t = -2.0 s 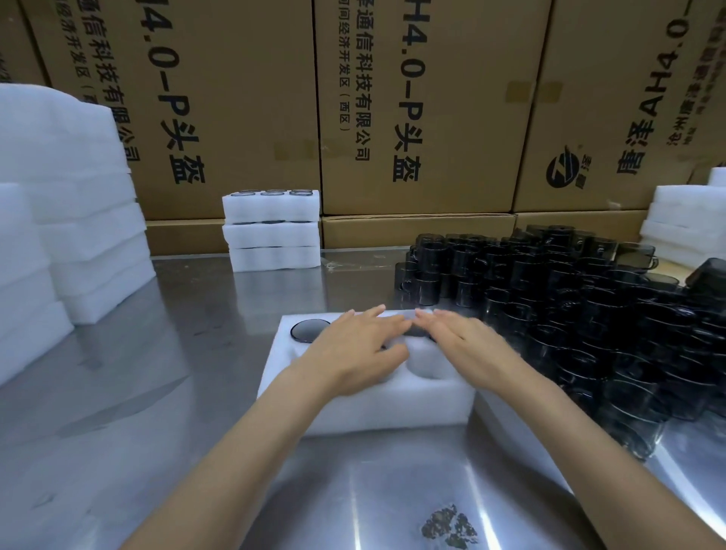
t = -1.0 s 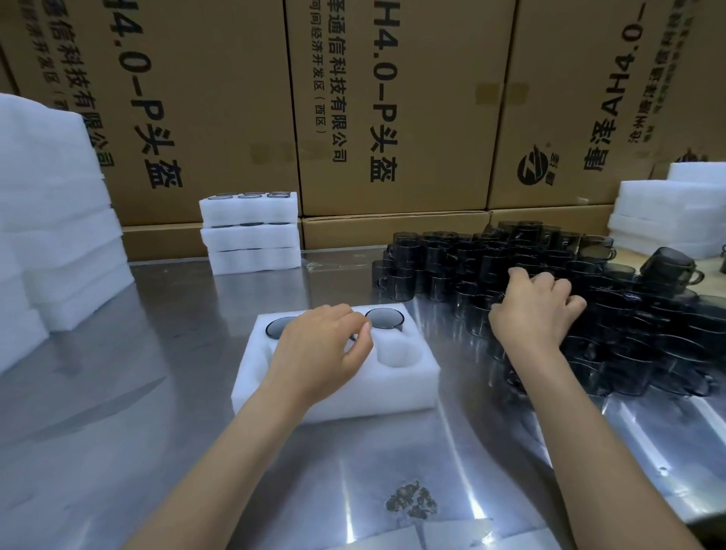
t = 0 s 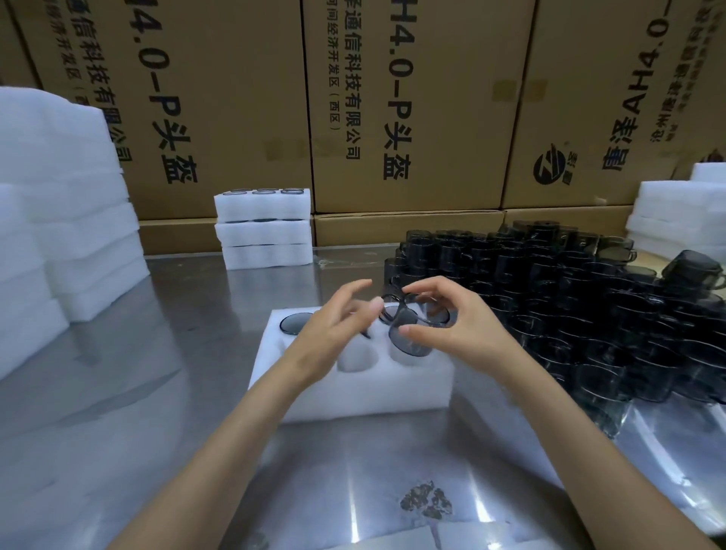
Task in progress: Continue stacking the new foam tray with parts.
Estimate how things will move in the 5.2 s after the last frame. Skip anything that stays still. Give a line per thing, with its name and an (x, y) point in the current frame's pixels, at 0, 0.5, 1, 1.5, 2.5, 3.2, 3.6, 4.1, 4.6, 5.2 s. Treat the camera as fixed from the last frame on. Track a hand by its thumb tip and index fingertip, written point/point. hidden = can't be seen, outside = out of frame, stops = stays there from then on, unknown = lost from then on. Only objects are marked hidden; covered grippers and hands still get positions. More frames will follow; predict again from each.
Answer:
smoked glass mug: (413, 327) (412, 336) (413, 342) (410, 352) stops
smoked glass mug: hidden hidden hidden hidden (501, 337) (474, 339) (363, 320) (349, 335) (347, 347) (349, 357)
left hand: (384, 302)/(376, 277) (372, 290)/(384, 284) (379, 351)/(391, 320) (392, 384)/(395, 350) (392, 387)/(390, 354) (305, 325)/(322, 325) (293, 322)/(319, 323) (289, 320)/(314, 323) (321, 337)/(339, 318) (330, 359)/(340, 359)
right hand: (400, 330)/(402, 292) (382, 355)/(405, 321) (409, 328)/(404, 290) (408, 352)/(391, 322) (500, 351)/(485, 317) (451, 341)/(477, 313) (338, 304)/(354, 270) (316, 328)/(331, 313) (356, 332)/(347, 299) (349, 356)/(341, 327)

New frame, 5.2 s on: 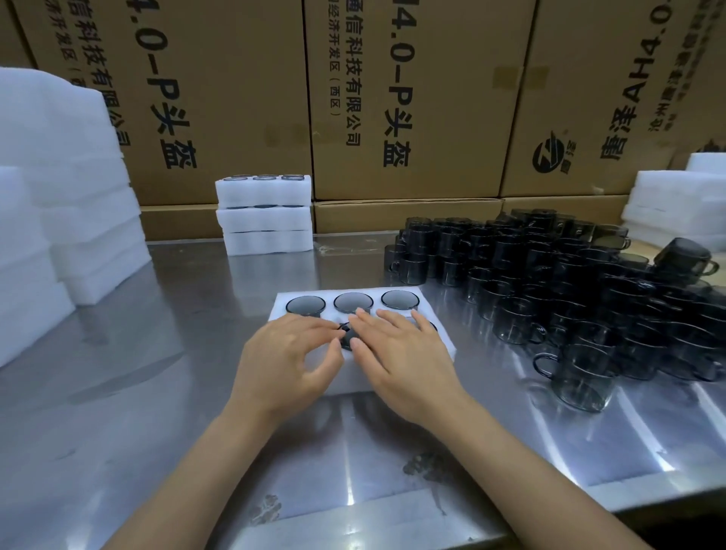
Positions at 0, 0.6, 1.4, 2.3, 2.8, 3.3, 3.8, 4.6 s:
white foam tray: (354, 344) (354, 344) (354, 344) (354, 344) (354, 344) (354, 344) (354, 344) (311, 287)
smoked glass mug: hidden (525, 324) (478, 329) (301, 313) (306, 329) (308, 333) (306, 343) (224, 133)
left hand: (337, 338)/(345, 339) (330, 323)/(346, 312) (318, 312)/(340, 309) (268, 292)/(293, 289) (263, 293)/(287, 291) (268, 322)/(287, 288) (271, 351)/(299, 334) (255, 302)/(268, 292)
right hand: (354, 336)/(345, 309) (489, 311)/(517, 297) (477, 329)/(483, 300) (264, 314)/(282, 285) (269, 331)/(280, 313) (293, 332)/(294, 279) (297, 348)/(291, 311) (369, 277)/(370, 269)

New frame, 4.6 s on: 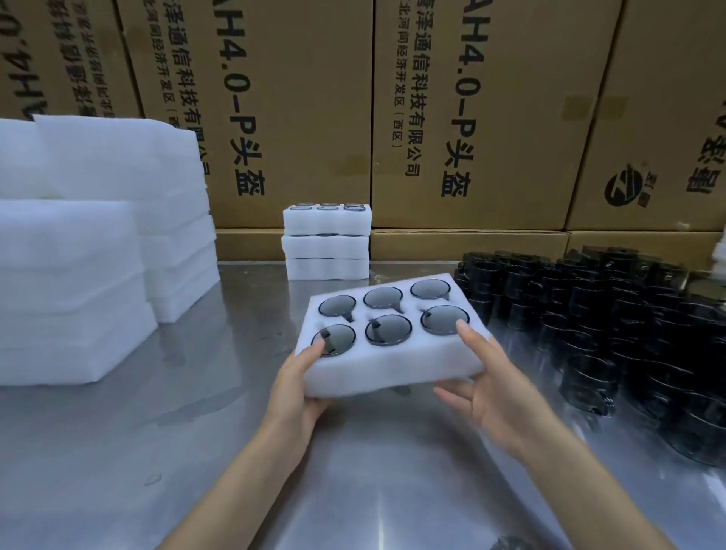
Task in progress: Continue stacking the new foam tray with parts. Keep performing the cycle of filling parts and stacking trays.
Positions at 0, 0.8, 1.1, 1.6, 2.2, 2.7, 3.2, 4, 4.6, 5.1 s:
white foam tray: (391, 337) (341, 183) (328, 185) (325, 194) stops
white foam tray: (66, 242) (66, 242) (66, 242) (66, 242) (66, 242) (66, 242) (66, 242) (32, 222) (324, 348) (392, 383)
left hand: (329, 342)/(339, 331) (370, 340)/(360, 314) (350, 342)/(344, 325) (351, 359)/(341, 323) (362, 344)/(351, 314) (339, 332)/(338, 334) (322, 405)/(318, 401) (118, 234)/(111, 211) (404, 430)/(383, 370) (300, 341)/(341, 348)
right hand: (452, 330)/(446, 316) (371, 176)/(377, 189) (353, 173)/(364, 187) (349, 175)/(360, 190) (369, 240)/(369, 250) (345, 337)/(337, 331) (349, 389)/(343, 367) (347, 388)/(341, 371) (385, 338)/(391, 340) (452, 344)/(442, 364)

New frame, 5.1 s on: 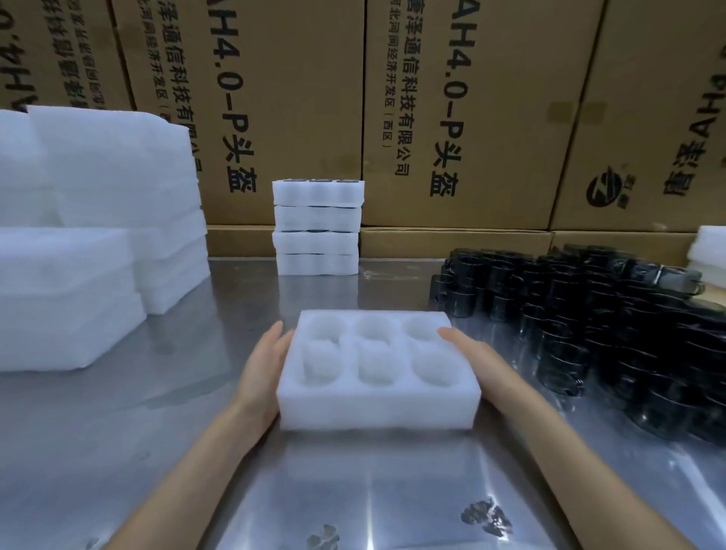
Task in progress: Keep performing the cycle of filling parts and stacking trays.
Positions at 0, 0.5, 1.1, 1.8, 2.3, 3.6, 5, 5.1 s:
white foam tray: (377, 369) (395, 369) (405, 371) (405, 371) (405, 371) (405, 371) (410, 384) (410, 386)
smoked glass mug: hidden hidden (525, 348) (353, 303) (345, 319) (353, 338) stops
smoked glass mug: hidden hidden hidden hidden hidden (506, 315) (494, 332) (497, 310)
left hand: (287, 327)/(327, 334) (320, 342)/(322, 320) (323, 350)/(333, 318) (324, 349)/(326, 313) (325, 344)/(335, 307) (351, 349)/(367, 339) (352, 357)/(368, 347) (344, 369)/(372, 345)
right hand: (434, 331)/(424, 350) (494, 332)/(484, 347) (520, 360)/(518, 337) (345, 299)/(352, 303) (338, 315)/(341, 316) (499, 309)/(500, 293) (471, 309)/(500, 318) (472, 288)/(493, 287)

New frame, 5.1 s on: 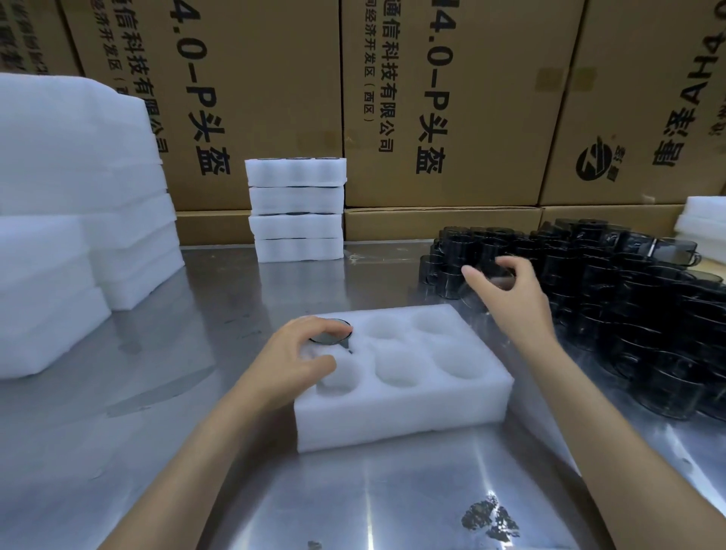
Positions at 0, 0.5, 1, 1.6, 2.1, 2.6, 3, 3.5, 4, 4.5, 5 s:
smoked glass mug: (492, 289) (390, 304) (381, 316) (383, 323) stops
smoked glass mug: hidden hidden hidden hidden hidden (523, 312) (516, 311) (448, 304) (436, 318) (443, 320) (441, 329)
left hand: (327, 361)/(357, 334) (303, 361)/(354, 334) (305, 361)/(355, 332) (357, 335)/(373, 277) (384, 359)/(386, 320) (396, 370)/(382, 377) (403, 404)/(373, 385) (402, 401)/(375, 379) (403, 398)/(376, 380) (453, 359)/(441, 292) (453, 365)/(440, 318)
right hand: (464, 266)/(487, 265) (359, 282)/(386, 285) (352, 304)/(379, 296) (399, 305)/(386, 275) (400, 311)/(391, 317) (518, 312)/(528, 285) (491, 314)/(499, 312) (420, 307)/(442, 281) (400, 319)/(433, 296) (459, 300)/(436, 279) (457, 327)/(427, 312)

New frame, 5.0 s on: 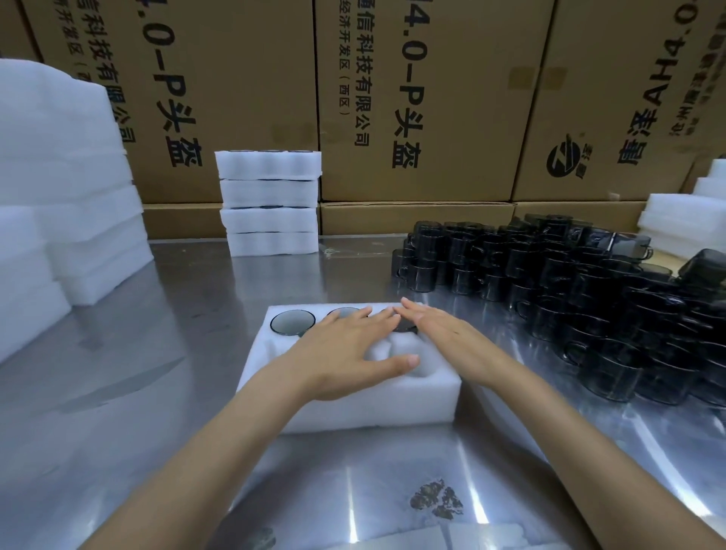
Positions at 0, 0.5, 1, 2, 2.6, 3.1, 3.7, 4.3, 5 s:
white foam tray: (349, 367) (349, 367) (349, 367) (349, 367) (349, 367) (349, 367) (349, 367) (349, 367) (351, 339)
smoked glass mug: hidden hidden (530, 299) (405, 268) (277, 330) (278, 350) (278, 364) (283, 366) (289, 329)
left hand: (411, 355)/(402, 310) (378, 329)/(384, 338) (377, 332)/(386, 334) (366, 314)/(370, 301) (309, 354)/(271, 338) (291, 374)/(249, 362) (285, 399)/(285, 343) (296, 412)/(298, 365) (322, 378)/(318, 345)
right hand: (419, 319)/(392, 304) (495, 285)/(505, 261) (516, 287)/(538, 276) (438, 269)/(431, 248) (275, 323)/(278, 290) (263, 363)/(273, 322) (290, 359)/(273, 319) (353, 292)/(339, 279) (497, 332)/(513, 306)

